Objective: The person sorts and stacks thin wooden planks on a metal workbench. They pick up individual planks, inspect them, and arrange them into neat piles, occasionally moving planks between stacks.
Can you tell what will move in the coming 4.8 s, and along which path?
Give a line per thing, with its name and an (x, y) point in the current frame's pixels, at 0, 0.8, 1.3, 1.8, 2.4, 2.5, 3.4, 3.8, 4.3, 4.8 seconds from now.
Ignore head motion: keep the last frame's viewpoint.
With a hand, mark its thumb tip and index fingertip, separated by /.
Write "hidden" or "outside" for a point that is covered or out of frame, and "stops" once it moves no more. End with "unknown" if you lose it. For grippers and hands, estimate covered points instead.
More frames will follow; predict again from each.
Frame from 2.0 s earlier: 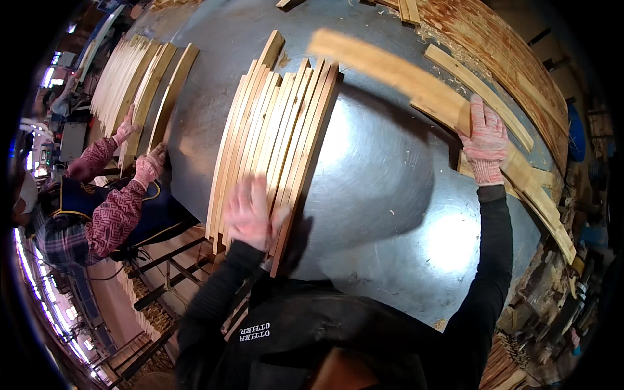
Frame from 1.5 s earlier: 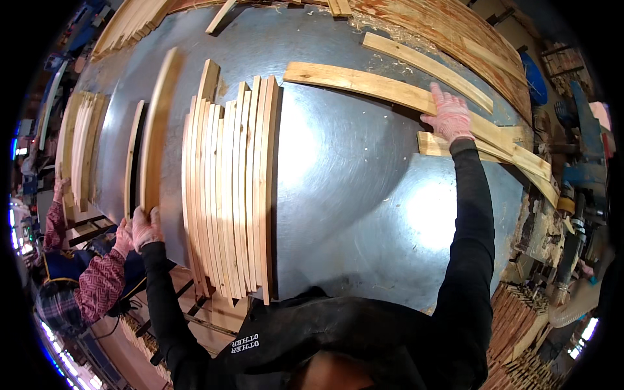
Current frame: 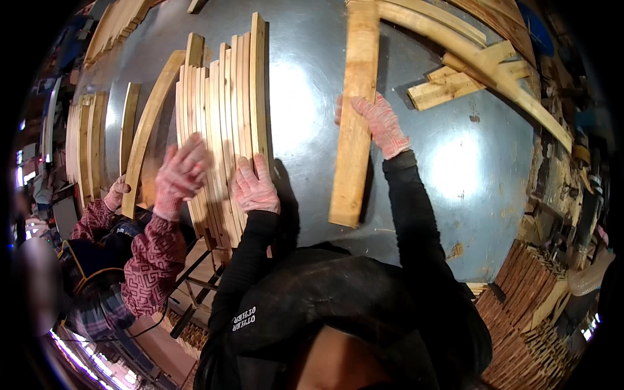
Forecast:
long pale wooden plank: (473, 57) (434, 37) (402, 60) (407, 53) hidden hidden (258, 115) (293, 73) (258, 83) (250, 85)
long yellowish wooden plank: (258, 107) (145, 120) (145, 120) (145, 120) hidden hidden hidden hidden hidden hidden
wide yellowish wooden plank: (356, 117) (373, 75) (296, 77) (170, 274) (215, 311) (217, 298) (166, 271) stops
knotty wooden plank: hidden hidden hidden hidden hidden hidden (424, 130) (408, 128) (317, 99) (317, 99)
tan wooden plank: hidden hidden hidden hidden hidden hidden hidden (514, 72) (514, 72) (387, 38)
left hand: (262, 175)/(255, 153) (311, 128)/(298, 126) (297, 120)/(298, 123) (219, 250)/(210, 250) (226, 287)/(231, 288) (232, 277)/(233, 277) (233, 161)/(266, 158) (292, 153)/(291, 139) (252, 167)/(256, 157) (252, 150)/(252, 137)
right hand: (354, 99)/(347, 95) (449, 30)/(470, 15) (428, 118)/(449, 83) (429, 106)/(445, 77) (359, 133)/(369, 116) (354, 138)/(363, 125) (325, 133)/(360, 113) (380, 133)/(424, 133) (412, 54)/(454, 52) (383, 53)/(426, 58)

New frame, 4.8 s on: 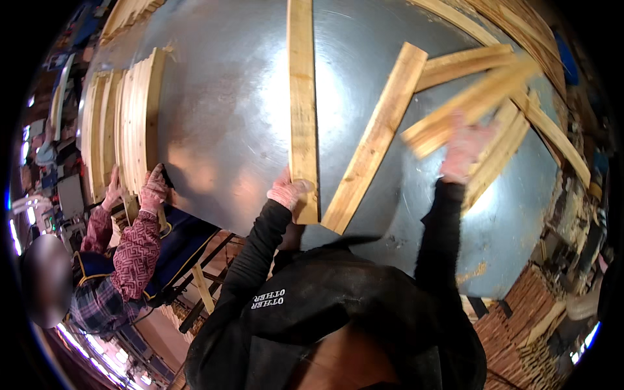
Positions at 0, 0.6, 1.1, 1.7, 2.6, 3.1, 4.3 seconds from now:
long pale wooden plank: (302, 107) (295, 80) (270, 82) (281, 94) (271, 88) (253, 78) (245, 131)
knotty wooden plank: (378, 136) (304, 105) (275, 101) (282, 108) (272, 105) (262, 92) (253, 144)
tan wooden plank: (471, 104) (356, 140) (286, 112) (288, 114) (276, 109) (268, 100) (260, 148)
tan wooden plank: (463, 63) (463, 63) (463, 63) outside (288, 110) (279, 107) (270, 148)
long light wooden plank: (458, 19) (458, 19) (458, 19) (458, 19) (458, 19) (455, 28) (386, 133)
wide tan wooden plank: hidden hidden hidden hidden (479, 88) (479, 88) (377, 131)
reddish wooden plank: hidden hidden hidden hidden hidden (533, 113) (483, 106)
left hand: (306, 181)/(303, 164) (302, 176)/(285, 160) (271, 201)/(248, 174) (280, 199)/(253, 174) (286, 194)/(253, 166) (276, 174)/(239, 152) (373, 177)/(371, 159)
right hand: (455, 106)/(489, 112) (355, 125)/(370, 120) (491, 85)/(490, 62) (430, 51)/outside (301, 71)/(314, 67) (463, 35)/(462, 19) (451, 98)/(492, 110)

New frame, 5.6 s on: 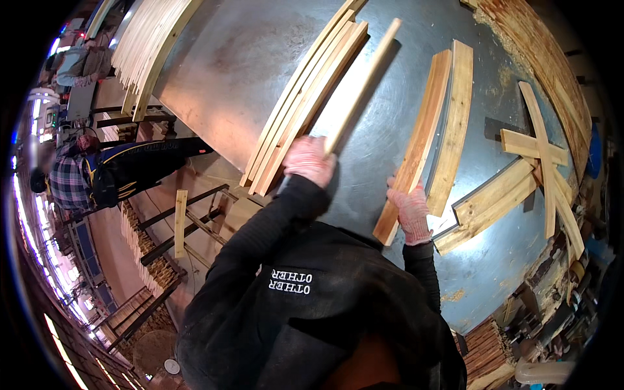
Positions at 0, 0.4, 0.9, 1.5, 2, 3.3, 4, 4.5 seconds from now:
long pale wooden plank: (291, 90) (305, 60) (297, 83) hidden hidden hidden hidden hidden
wide tan wooden plank: (361, 90) (322, 99) (315, 92) hidden hidden hidden hidden hidden
reddish wooden plank: (419, 141) (441, 134) (340, 91) (387, 88) (405, 43) hidden hidden hidden
left hand: (333, 155)/(323, 138) (302, 148)/(275, 113) (284, 123)/(280, 123) (275, 131)/(259, 103) (244, 130)/(232, 114) (252, 146)/(245, 131) (202, 92)/(193, 80) (242, 111)/(220, 91)
right hand: (390, 190)/(403, 169) (411, 187)/(435, 163) (309, 137)/(331, 112) (353, 119)/(370, 107) (425, 122)/(440, 79) (334, 90)/(348, 84) (235, 34)/(231, 34) (316, 108)/(358, 90)

